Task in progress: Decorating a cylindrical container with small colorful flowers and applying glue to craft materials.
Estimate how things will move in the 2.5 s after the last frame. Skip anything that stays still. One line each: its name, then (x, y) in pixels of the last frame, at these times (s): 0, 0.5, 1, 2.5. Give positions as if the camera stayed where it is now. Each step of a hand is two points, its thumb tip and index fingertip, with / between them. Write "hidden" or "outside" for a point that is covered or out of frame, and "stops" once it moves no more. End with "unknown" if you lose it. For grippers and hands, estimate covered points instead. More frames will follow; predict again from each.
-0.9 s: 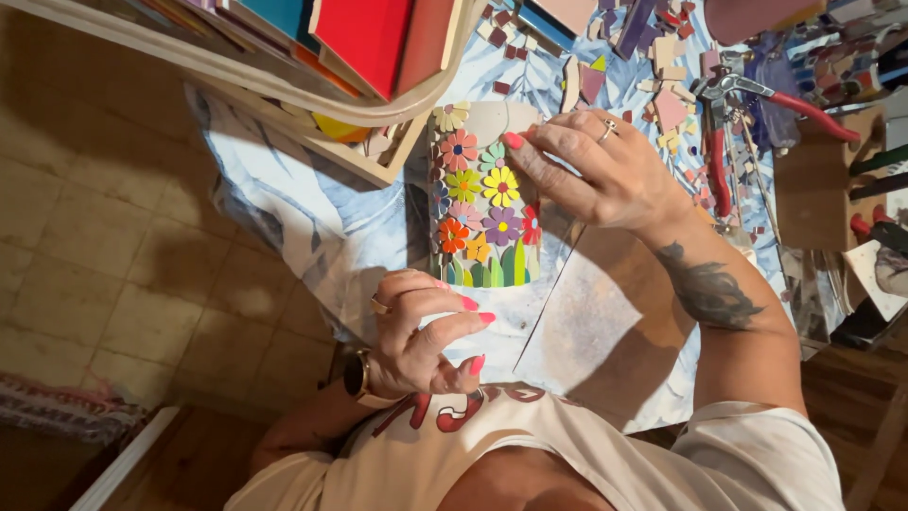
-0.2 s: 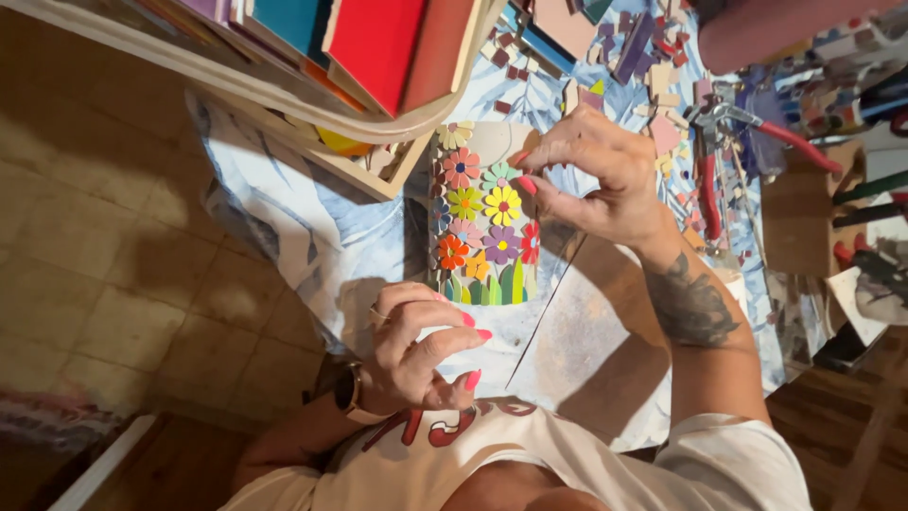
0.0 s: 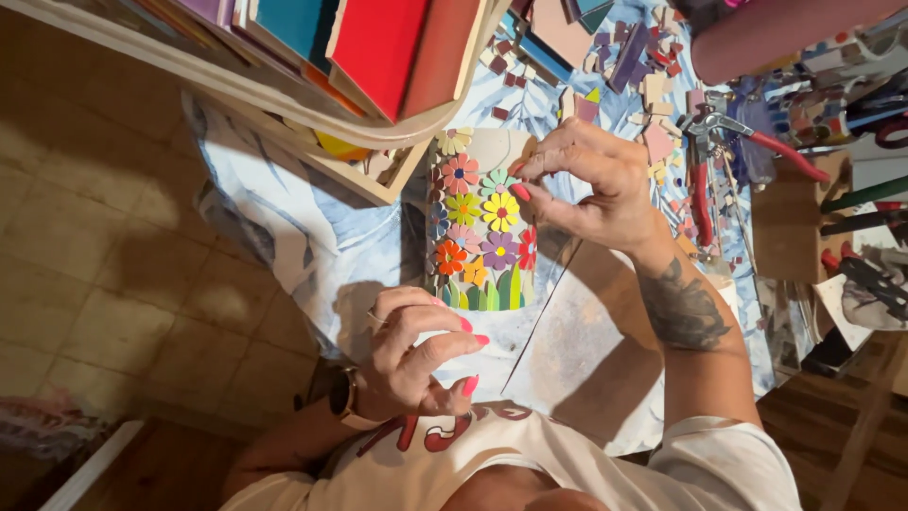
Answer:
right hand: (519, 186)/(523, 178) (513, 180)/(522, 175) (516, 178)/(525, 169) (516, 148)/(500, 158)

